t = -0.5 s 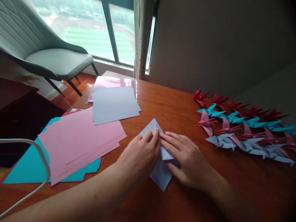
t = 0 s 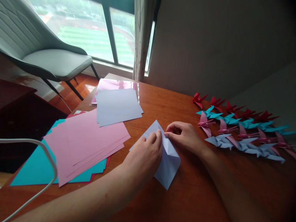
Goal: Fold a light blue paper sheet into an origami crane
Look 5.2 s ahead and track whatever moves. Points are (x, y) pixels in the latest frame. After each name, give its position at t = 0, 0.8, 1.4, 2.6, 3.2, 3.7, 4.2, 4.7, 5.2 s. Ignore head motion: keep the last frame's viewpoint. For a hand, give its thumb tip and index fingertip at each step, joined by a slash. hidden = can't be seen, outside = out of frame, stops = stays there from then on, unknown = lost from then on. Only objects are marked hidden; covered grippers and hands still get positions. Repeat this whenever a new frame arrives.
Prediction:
right hand: (164, 133)/(167, 133) (159, 122)/(163, 124) (159, 116)/(161, 120) (166, 133)/(163, 130) (160, 126)/(165, 126) (158, 120)/(162, 121) (162, 125)/(166, 125) (159, 123)/(164, 124) (159, 115)/(162, 118)

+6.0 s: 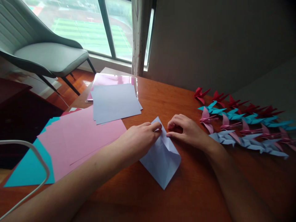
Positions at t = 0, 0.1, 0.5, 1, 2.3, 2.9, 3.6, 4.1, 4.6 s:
creased light blue origami sheet: (159, 151) (159, 151) (160, 152) (162, 151) (159, 154) (163, 153) (165, 152) stops
left hand: (151, 137)/(161, 137) (151, 137)/(160, 138) (151, 139)/(158, 139) (153, 135)/(157, 134) (152, 132)/(150, 128) (161, 128)/(160, 127) (156, 141)/(163, 127) (157, 151)/(167, 134) (175, 171)/(168, 137)
right hand: (167, 135)/(171, 131) (167, 136)/(171, 132) (159, 120)/(166, 121) (171, 109)/(168, 116) (167, 139)/(162, 132) (166, 138)/(165, 126) (169, 135)/(168, 125) (169, 135)/(169, 123) (171, 134)/(167, 123)

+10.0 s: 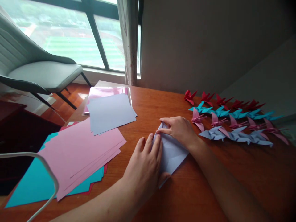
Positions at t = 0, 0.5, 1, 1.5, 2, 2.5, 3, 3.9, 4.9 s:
right hand: (157, 129)/(160, 121) (155, 130)/(158, 116) (157, 125)/(157, 112) (158, 118)/(161, 111) (157, 130)/(156, 114) (160, 122)/(158, 115) (161, 118)/(160, 113) (152, 134)/(150, 121) (167, 124)/(161, 121)

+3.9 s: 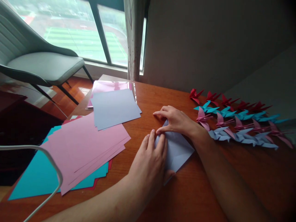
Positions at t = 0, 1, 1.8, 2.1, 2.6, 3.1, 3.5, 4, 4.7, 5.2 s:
creased light blue origami sheet: (169, 150) (169, 150) (164, 152) (161, 146) (163, 146) (164, 148) (163, 149) (163, 148) (162, 150) (161, 151)
left hand: (178, 172)/(167, 138) (160, 147)/(164, 137) (157, 119)/(157, 118) (152, 122)/(153, 110) (157, 136)/(156, 127) (158, 136)/(156, 122) (159, 136)/(155, 121) stops
right hand: (157, 132)/(155, 119) (172, 121)/(166, 118) (174, 130)/(175, 137) (173, 131)/(172, 133) (173, 132)/(176, 132) (177, 132)/(174, 128) (177, 139)/(168, 129) (173, 140)/(172, 133) (177, 141)/(164, 132) (175, 142)/(162, 136)

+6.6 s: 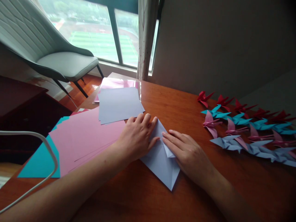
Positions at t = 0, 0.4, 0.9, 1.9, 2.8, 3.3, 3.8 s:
left hand: (159, 136)/(158, 119) (159, 137)/(158, 119) (159, 146)/(162, 138) (161, 150)/(164, 135) stops
right hand: (174, 147)/(162, 139) (174, 147)/(162, 140) (174, 147)/(162, 138) (159, 122)/(160, 122) (160, 120)/(161, 122) (160, 117)/(162, 119) (159, 117)/(162, 119)

